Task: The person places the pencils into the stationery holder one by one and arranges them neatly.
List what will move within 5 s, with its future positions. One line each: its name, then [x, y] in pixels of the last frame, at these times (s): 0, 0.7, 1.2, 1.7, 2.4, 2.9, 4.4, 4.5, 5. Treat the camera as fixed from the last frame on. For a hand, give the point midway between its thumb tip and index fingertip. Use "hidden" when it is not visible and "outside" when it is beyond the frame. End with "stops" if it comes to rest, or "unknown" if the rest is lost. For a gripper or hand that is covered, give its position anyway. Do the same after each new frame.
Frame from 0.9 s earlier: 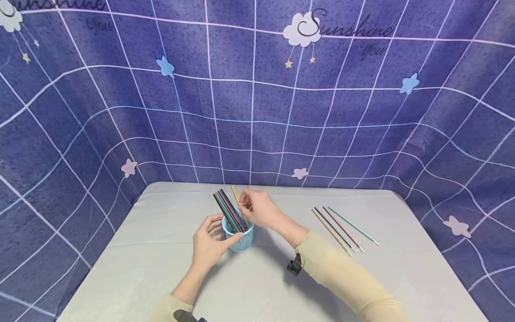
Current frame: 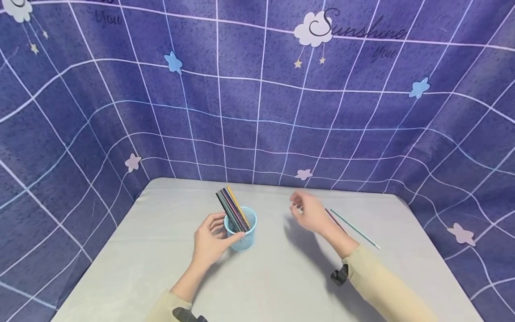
orange pencil: [333, 234] [333, 234] [331, 224] [313, 202] [270, 186] [252, 203] [241, 206] stops
right hand: [285, 204] [324, 227] [326, 225] [308, 201] [263, 188] [248, 204] [262, 200] [268, 199] [301, 196]

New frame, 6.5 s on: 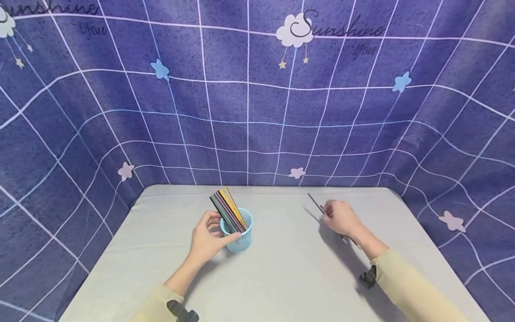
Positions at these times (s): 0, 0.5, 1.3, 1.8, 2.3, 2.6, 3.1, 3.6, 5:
dark blue pencil: [325, 214] [297, 186] [243, 202] [236, 213] [233, 215] stops
right hand: [320, 214] [293, 187] [239, 203] [232, 217] [228, 218] [228, 217] [248, 202] [287, 189] [329, 218]

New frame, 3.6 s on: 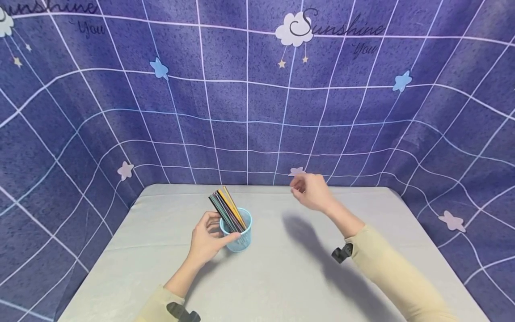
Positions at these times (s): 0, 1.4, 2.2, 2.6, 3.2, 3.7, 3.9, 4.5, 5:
red pencil: hidden [339, 226] [324, 212] [296, 199] [257, 192] [246, 210] [243, 211] [235, 210] [235, 209]
right hand: [287, 188] [329, 218] [315, 209] [291, 197] [253, 192] [242, 206] [238, 209] [231, 211] [239, 203]

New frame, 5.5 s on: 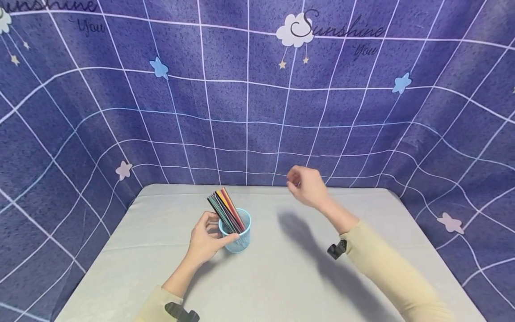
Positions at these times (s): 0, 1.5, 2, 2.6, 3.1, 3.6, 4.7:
teal pencil: [349, 224] [349, 224] [348, 224] [319, 205] [272, 186] [241, 204] [230, 213]
right hand: [283, 181] [332, 210] [334, 218] [310, 198] [269, 181] [238, 198] [227, 211]

